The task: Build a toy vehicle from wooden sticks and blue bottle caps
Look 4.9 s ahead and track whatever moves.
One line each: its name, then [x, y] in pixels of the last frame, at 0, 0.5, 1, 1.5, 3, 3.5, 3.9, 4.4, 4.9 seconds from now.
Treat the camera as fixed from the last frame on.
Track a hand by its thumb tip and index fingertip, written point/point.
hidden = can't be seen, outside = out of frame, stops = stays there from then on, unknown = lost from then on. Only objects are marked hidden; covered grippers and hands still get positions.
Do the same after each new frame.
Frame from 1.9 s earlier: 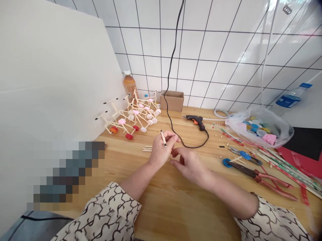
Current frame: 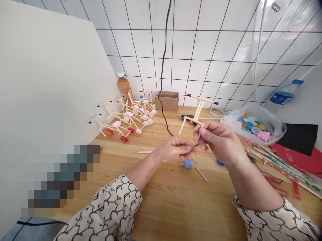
wooden stick handlebar and fork frame: [198, 112] [243, 92] [206, 108] [184, 130] [189, 147] [189, 148] [187, 146] [185, 144] [185, 143]
right hand: [200, 128]/[197, 132] [231, 109]/[230, 112] [206, 122]/[205, 126] [189, 139]/[189, 144] [192, 158]/[196, 168] [192, 159]/[196, 168] [191, 158]/[192, 166] [189, 158]/[188, 160] [188, 158]/[188, 159]

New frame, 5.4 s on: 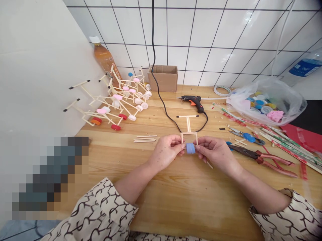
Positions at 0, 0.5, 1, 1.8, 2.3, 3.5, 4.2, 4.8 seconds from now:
wooden stick handlebar and fork frame: [189, 129] [190, 128] [189, 126] [191, 123] [193, 123] [194, 122] [185, 129] [180, 134]
blue bottle cap wheel with axle: [191, 148] [190, 147] [189, 145] [190, 143] [192, 142] [195, 145] [195, 152] [195, 155]
left hand: [185, 145]/[186, 143] [184, 148]/[186, 142] [183, 144]/[184, 141] [184, 143]/[184, 143] [185, 139]/[186, 143] [189, 144]/[186, 143] [190, 157]/[193, 145] [190, 166]/[195, 136]
right hand: [193, 146]/[194, 147] [193, 145]/[194, 146] [192, 143]/[192, 144] [192, 142]/[193, 141] [195, 140]/[195, 140] [199, 142]/[198, 142] [199, 147]/[195, 140] [197, 149]/[193, 145]

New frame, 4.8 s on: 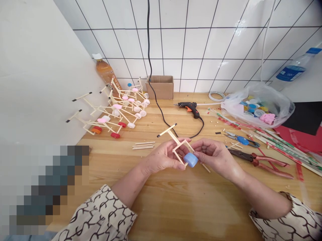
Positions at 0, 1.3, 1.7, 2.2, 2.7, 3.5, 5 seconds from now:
wooden stick handlebar and fork frame: [176, 139] [168, 142] stops
blue bottle cap wheel with axle: [191, 159] [189, 152] stops
left hand: [186, 170]/[191, 141] [186, 168]/[185, 142] stops
right hand: [192, 153]/[189, 150] [192, 157]/[190, 149] [191, 159]/[190, 150] [189, 159]/[188, 151] [189, 159]/[190, 151] [185, 167]/[187, 147] [186, 162]/[186, 146]

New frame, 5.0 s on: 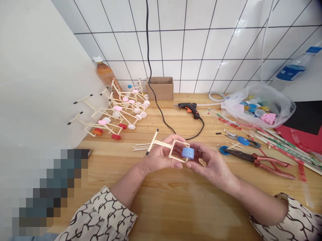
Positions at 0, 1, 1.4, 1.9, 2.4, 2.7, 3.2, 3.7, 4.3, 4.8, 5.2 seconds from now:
wooden stick handlebar and fork frame: [167, 145] [167, 146] [167, 145] [169, 149] [171, 151] [170, 150] [169, 149] [169, 150] [157, 143] [157, 144] [161, 146]
blue bottle cap wheel with axle: [188, 153] [189, 153] [189, 153] [191, 160] [192, 162] [191, 162] [190, 160] [190, 162] [179, 156] [179, 161] [179, 164]
left hand: [184, 170]/[185, 143] [185, 172]/[185, 142] [183, 171]/[185, 143] [185, 178]/[189, 148] [185, 179]/[190, 149] [185, 179]/[190, 150] [183, 178]/[188, 148] [183, 179]/[190, 150] [169, 172]/[177, 144] [166, 176]/[178, 147] [170, 178]/[182, 151]
right hand: [186, 163]/[186, 147] [186, 163]/[186, 147] [187, 161]/[186, 147] [193, 152]/[192, 154] [192, 153]/[192, 157] [192, 153]/[192, 157] [194, 151]/[193, 155] [191, 153]/[191, 157] [194, 149]/[193, 152] [191, 165]/[189, 154] [185, 175]/[177, 166]

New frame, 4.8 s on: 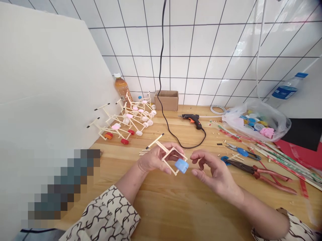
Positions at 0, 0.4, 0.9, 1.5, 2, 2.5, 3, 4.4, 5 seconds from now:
wooden stick handlebar and fork frame: [164, 149] [167, 151] [169, 152] [164, 146] [159, 143] [159, 143] [159, 143] [154, 140] [154, 141]
blue bottle cap wheel with axle: [182, 165] [183, 168] [186, 169] [181, 158] [176, 153] [176, 152] [177, 152] [172, 150] [172, 150]
black hot glue gun: [193, 118] [193, 118] [193, 118] [193, 118] [192, 114] [191, 111] [202, 113] [204, 138] [204, 139]
left hand: [171, 178]/[182, 153] [174, 180]/[186, 157] [176, 182]/[187, 158] [175, 170]/[181, 148] [172, 165]/[176, 144] [172, 165]/[176, 143] [170, 165]/[175, 143] [166, 162]/[170, 140] [166, 162]/[171, 139]
right hand: [193, 170]/[192, 160] [187, 179]/[180, 169] [188, 175]/[178, 177] [195, 131]/[194, 128] unknown

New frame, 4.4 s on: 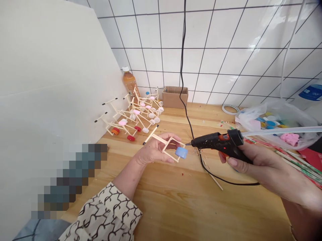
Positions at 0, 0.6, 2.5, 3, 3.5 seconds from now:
black hot glue gun: [221, 143] [221, 143] [220, 144] [230, 140] [234, 147]
right hand: [225, 157]/[223, 161] [224, 158]/[218, 157] [225, 159]/[221, 158] [234, 155]/[231, 154] [233, 165]/[232, 169]

